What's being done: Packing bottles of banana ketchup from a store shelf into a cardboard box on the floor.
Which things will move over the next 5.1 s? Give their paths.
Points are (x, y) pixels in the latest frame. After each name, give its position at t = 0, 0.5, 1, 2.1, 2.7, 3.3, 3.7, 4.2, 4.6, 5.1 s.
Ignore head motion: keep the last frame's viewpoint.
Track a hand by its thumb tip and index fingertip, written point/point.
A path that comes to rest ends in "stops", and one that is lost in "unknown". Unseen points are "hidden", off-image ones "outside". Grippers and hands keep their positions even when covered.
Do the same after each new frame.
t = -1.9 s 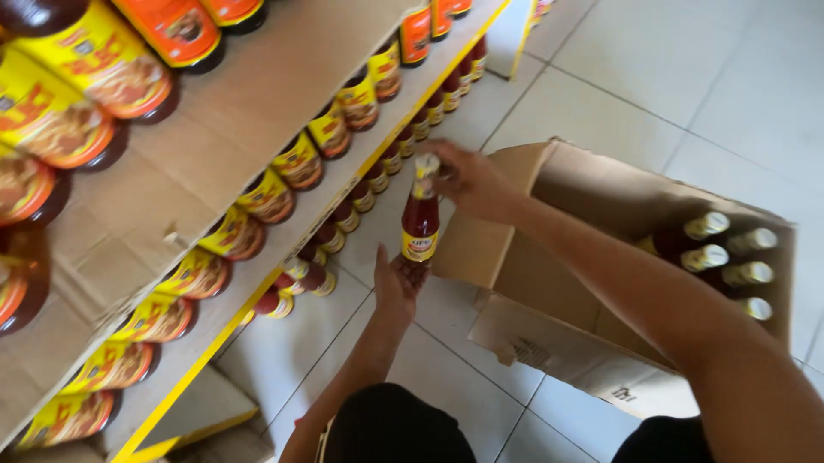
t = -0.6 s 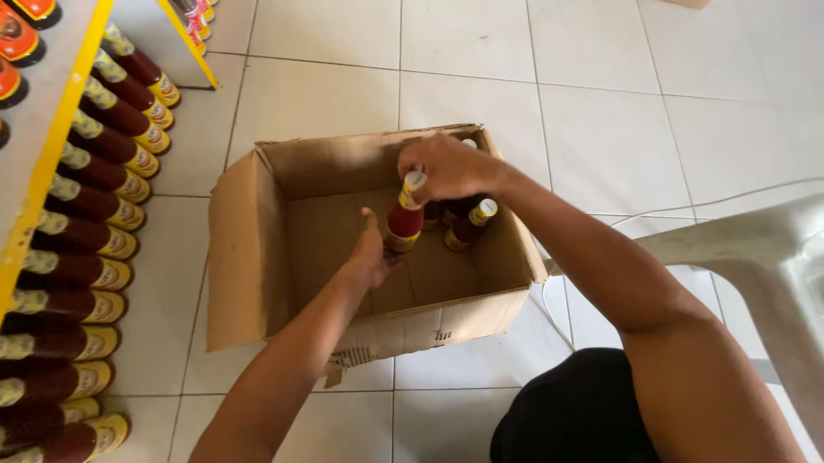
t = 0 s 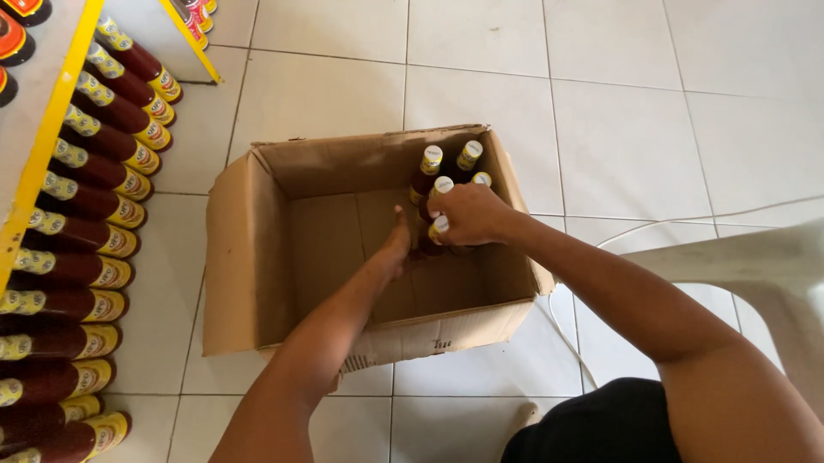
banana ketchup bottle: (433, 238) (439, 235) (453, 232) stops
banana ketchup bottle: hidden hidden hidden (47, 453) (54, 430) (80, 342) (286, 241) (468, 262) (488, 251) (494, 249)
left hand: (398, 207)/(429, 223) (405, 205)/(440, 217) (404, 190)/(404, 210) (142, 445)/(162, 431) (139, 447)/(164, 420) (64, 363)/(138, 341) (196, 261)/(260, 272) (400, 231)/(422, 263) (450, 247)/(455, 275) (472, 238)/(477, 255)
right hand: (435, 238)/(435, 217) (448, 238)/(444, 215) (402, 146)/(406, 155) (48, 432)/(36, 422) (80, 439)/(39, 435) (76, 314)/(39, 266) (298, 160)/(291, 124) (465, 223)/(466, 196) (504, 245)/(510, 222) (507, 246)/(509, 228)

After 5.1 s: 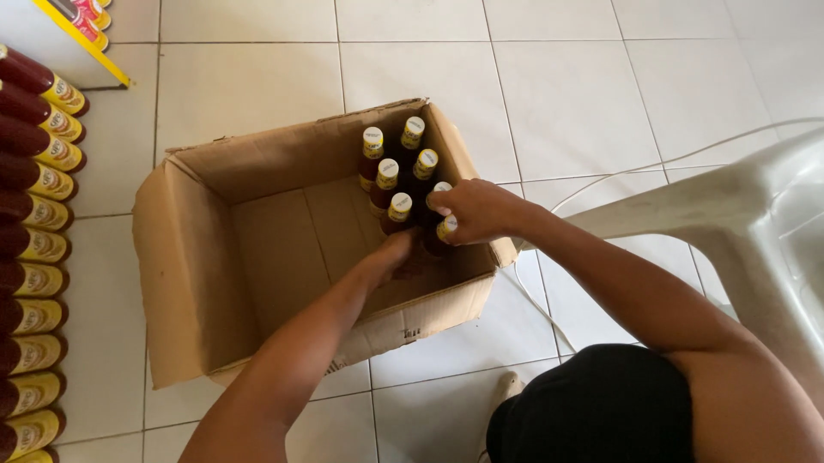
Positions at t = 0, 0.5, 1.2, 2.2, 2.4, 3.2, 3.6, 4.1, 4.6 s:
banana ketchup bottle: hidden hidden hidden outside outside (77, 438) (86, 367) (305, 262) (410, 249)
left hand: (420, 228)/(429, 244) (442, 237)/(442, 256) (259, 293)/(279, 289) outside outside (82, 444)/(76, 426) (44, 390)/(186, 344) (279, 221)/(327, 256) (378, 219)/(399, 243)
right hand: (447, 236)/(447, 217) (446, 244)/(441, 226) (249, 265)/(268, 255) outside outside outside/(5, 398) outside/(41, 276) (299, 233)/(288, 192) (409, 257)/(404, 233)

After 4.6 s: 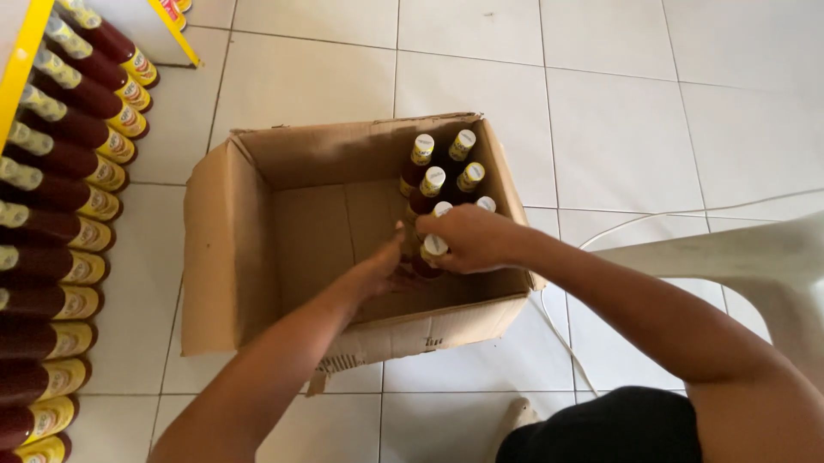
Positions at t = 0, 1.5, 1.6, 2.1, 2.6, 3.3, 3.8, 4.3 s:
open cardboard box: (358, 244) (400, 241) (394, 240) (414, 225) (371, 227) stops
banana ketchup bottle: (430, 256) (447, 245) stops
banana ketchup bottle: hidden hidden hidden hidden hidden hidden outside (165, 376)
left hand: (401, 222)/(417, 249) (258, 248)/(236, 237) (254, 242)/(243, 232) (266, 229)/(254, 221) (49, 440)/(47, 427) outside outside (198, 378)/(164, 344)
right hand: (430, 263)/(428, 239) (504, 195)/(514, 199) (507, 194)/(514, 194) (538, 175)/(540, 168) (350, 161)/(355, 147) (247, 243)/(246, 224) (229, 293)/(227, 283) (130, 385)/(126, 345)

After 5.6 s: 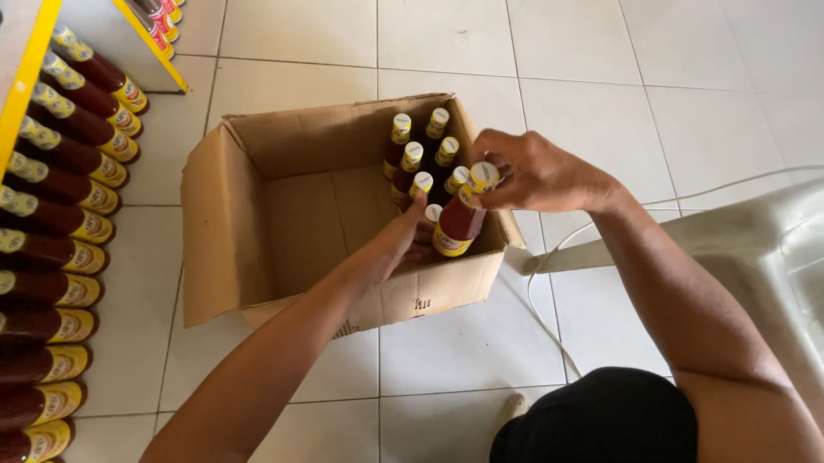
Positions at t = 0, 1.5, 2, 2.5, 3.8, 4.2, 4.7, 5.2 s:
banana ketchup bottle: (462, 215) (437, 210) (354, 152) (365, 152) (377, 143) stops
left hand: (418, 193)/(440, 230) (393, 237)/(397, 247) (337, 152)/(353, 162) (327, 144)/(343, 159) (151, 264)/(191, 267) (93, 399)/(108, 392) outside outside/(107, 460)
right hand: (471, 202)/(469, 168) (449, 192)/(439, 182) (370, 134)/(348, 112) (375, 131)/(356, 110) (265, 166)/(250, 154) (120, 305)/(112, 297) outside outside

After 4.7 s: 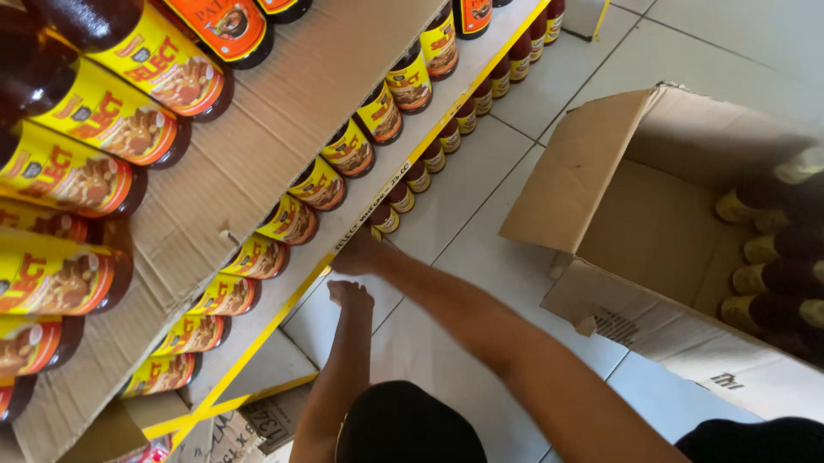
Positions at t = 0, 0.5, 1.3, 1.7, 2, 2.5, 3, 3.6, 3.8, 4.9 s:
banana ketchup bottle: hidden hidden (621, 200) (735, 212) (819, 233) (721, 205) (718, 214) (712, 224) (744, 225) (755, 221)
left hand: (334, 281)/(341, 281) (329, 280)/(346, 280) (500, 176)/(530, 200) (674, 184)/(671, 220) (680, 189)/(672, 215) (686, 175)/(682, 199) (692, 184)/(691, 209) (699, 186)/(711, 221) (686, 177)/(687, 209) (378, 244)/(384, 247)
right hand: (322, 261)/(313, 244) (337, 256)/(326, 244) (692, 144)/(720, 117) outside outside (787, 200)/(813, 176) (776, 206)/(793, 180) (758, 220)/(770, 198) (769, 213)/(773, 192) (474, 225)/(472, 216)

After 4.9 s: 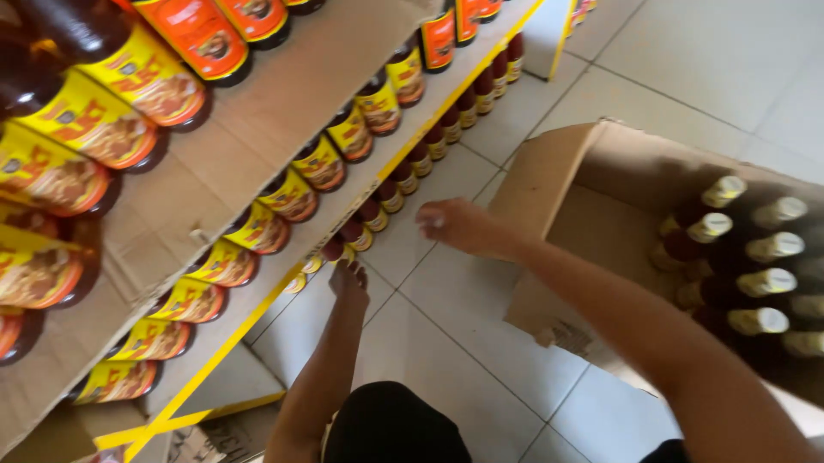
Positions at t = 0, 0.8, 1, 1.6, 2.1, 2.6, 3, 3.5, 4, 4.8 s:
banana ketchup bottle: hidden hidden (345, 259) (601, 226) (805, 245) (727, 251) (707, 252) (708, 256) (706, 256) (699, 283)
left hand: (348, 254)/(354, 257) (323, 277)/(338, 278) (331, 270)/(348, 271) (464, 189)/(502, 222) (639, 195)/(648, 235) (642, 208)/(650, 242) (642, 212)/(649, 240) (657, 208)/(666, 246) (657, 210)/(663, 237) (490, 231)/(497, 237)
right hand: (424, 229)/(423, 222) (332, 251)/(316, 238) (339, 253)/(333, 239) (551, 167)/(557, 123) (805, 193)/(820, 157) (705, 239)/(712, 217) (690, 247)/(693, 223) (683, 257)/(672, 226) (683, 252)/(664, 226) (600, 177)/(592, 176)

